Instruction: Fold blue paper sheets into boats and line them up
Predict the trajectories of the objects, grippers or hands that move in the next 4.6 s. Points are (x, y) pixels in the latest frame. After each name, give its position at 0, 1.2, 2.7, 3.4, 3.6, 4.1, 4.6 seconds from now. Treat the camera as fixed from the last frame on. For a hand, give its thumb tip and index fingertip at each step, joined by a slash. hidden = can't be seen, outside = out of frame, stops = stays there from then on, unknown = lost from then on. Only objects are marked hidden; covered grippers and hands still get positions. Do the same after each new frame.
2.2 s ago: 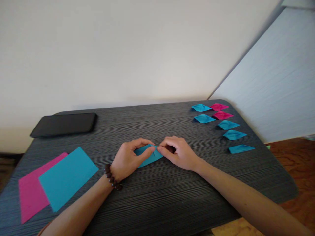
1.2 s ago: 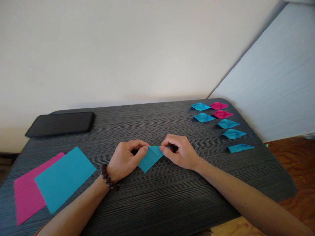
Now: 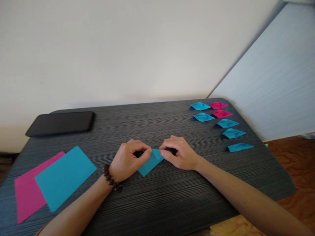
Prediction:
folded blue paper: (150, 161) (158, 162) (155, 140) stops
left hand: (151, 150)/(152, 155) (151, 158)/(159, 158) (152, 156)/(155, 148) (152, 156)/(156, 149) (152, 157)/(156, 148) (151, 157)/(158, 148) (151, 158)/(160, 149)
right hand: (161, 153)/(162, 157) (166, 146)/(160, 147) (162, 140)/(168, 142) (163, 142)/(166, 142) (161, 141)/(166, 141) stops

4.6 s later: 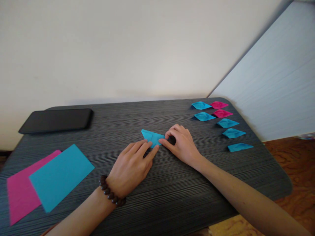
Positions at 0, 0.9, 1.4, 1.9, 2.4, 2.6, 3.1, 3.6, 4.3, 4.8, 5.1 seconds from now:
right hand: (160, 141)/(166, 140) (168, 141)/(165, 133) (166, 142)/(165, 133) (168, 141)/(166, 133) (163, 143)/(165, 134) (161, 144)/(165, 135) (162, 144)/(164, 135) (162, 144)/(165, 134) (170, 141)/(166, 133) (165, 142)/(165, 134) (161, 145)/(165, 135)

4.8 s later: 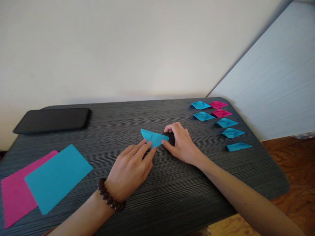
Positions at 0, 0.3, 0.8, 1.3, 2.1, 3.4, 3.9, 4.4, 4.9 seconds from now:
folded blue paper: (154, 138) (154, 138) (154, 140) (155, 143) (155, 144) stops
left hand: (151, 157)/(157, 150) (151, 157)/(157, 150) (152, 156)/(159, 150) (147, 144)/(150, 135) (150, 146)/(152, 139) (147, 155)/(153, 145) (148, 155)/(156, 143) (146, 155)/(155, 143) (148, 150)/(154, 139)
right hand: (165, 142)/(164, 133) (161, 144)/(164, 134) (165, 142)/(162, 133) (161, 145)/(156, 137) (160, 146)/(157, 139) (166, 148)/(159, 145) (160, 140)/(159, 136) (172, 139)/(162, 133) (162, 142)/(161, 139)

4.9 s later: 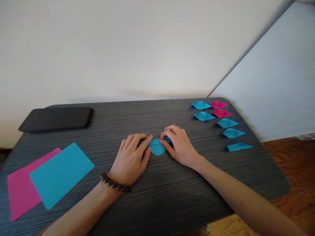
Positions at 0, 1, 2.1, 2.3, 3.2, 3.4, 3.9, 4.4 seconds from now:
folded blue paper: (157, 146) (154, 149) (156, 147) (156, 147) (156, 152) (156, 152) (156, 153) (156, 149)
left hand: (149, 149)/(155, 138) (151, 145)/(150, 139) (153, 146)/(153, 146) (156, 149)/(155, 145) (147, 149)/(157, 148) (149, 149)/(156, 148) (144, 153)/(155, 149) (151, 147)/(153, 144)
right hand: (162, 141)/(161, 139) (159, 150)/(157, 148) (160, 150)/(158, 140) (160, 150)/(157, 141) (160, 149)/(164, 152) (160, 150)/(164, 152) (162, 151)/(162, 152) (162, 148)/(162, 148)

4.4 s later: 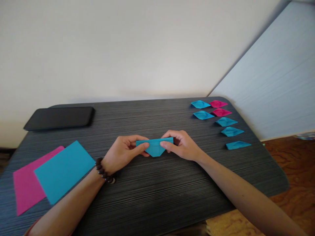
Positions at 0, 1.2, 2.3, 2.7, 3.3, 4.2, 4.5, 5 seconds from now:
folded blue paper: (155, 147) (153, 139) stops
left hand: (150, 144)/(152, 143) (143, 146)/(149, 142) (143, 142)/(145, 141) (144, 141)/(144, 139) (143, 142)/(150, 140) (143, 141)/(149, 137) stops
right hand: (161, 146)/(161, 146) (164, 144)/(161, 143) (164, 141)/(158, 137) (163, 140)/(157, 135) (165, 140)/(157, 133) (168, 140)/(157, 128) (170, 140)/(157, 128) (171, 137)/(160, 130)

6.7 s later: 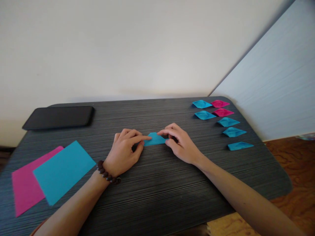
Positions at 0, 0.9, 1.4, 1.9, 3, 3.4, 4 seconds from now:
folded blue paper: (155, 140) (153, 140) (152, 140) (151, 139) (152, 138) (151, 139) (147, 144)
left hand: (143, 142)/(151, 138) (147, 143)/(150, 137) (136, 144)/(150, 137) (142, 141)/(147, 131) (147, 145)/(150, 137) (147, 146)/(151, 134) (151, 145)/(153, 141)
right hand: (167, 139)/(157, 136) (162, 142)/(155, 138) (161, 142)/(154, 138) (160, 142)/(155, 134) (162, 137)/(160, 135) (161, 139)/(160, 136) (160, 142)/(159, 140)

